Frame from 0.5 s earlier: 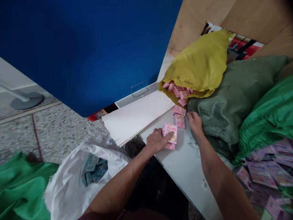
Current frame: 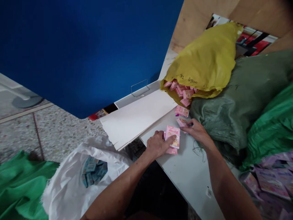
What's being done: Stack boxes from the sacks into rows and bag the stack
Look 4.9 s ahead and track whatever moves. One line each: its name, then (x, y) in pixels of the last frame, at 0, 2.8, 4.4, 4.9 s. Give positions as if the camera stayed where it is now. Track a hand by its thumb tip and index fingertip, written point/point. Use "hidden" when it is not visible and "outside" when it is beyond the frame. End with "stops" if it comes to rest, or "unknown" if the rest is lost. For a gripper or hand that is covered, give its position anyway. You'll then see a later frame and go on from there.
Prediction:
stack of pink boxes: (172, 139) (174, 139) (183, 151) (183, 150)
left hand: (174, 136)/(165, 138) (172, 127)/(172, 134) (182, 153)/(170, 150) (181, 153)/(169, 149)
right hand: (179, 126)/(184, 124) (181, 155)/(177, 145) (191, 151)/(190, 154) (191, 152)/(188, 154)

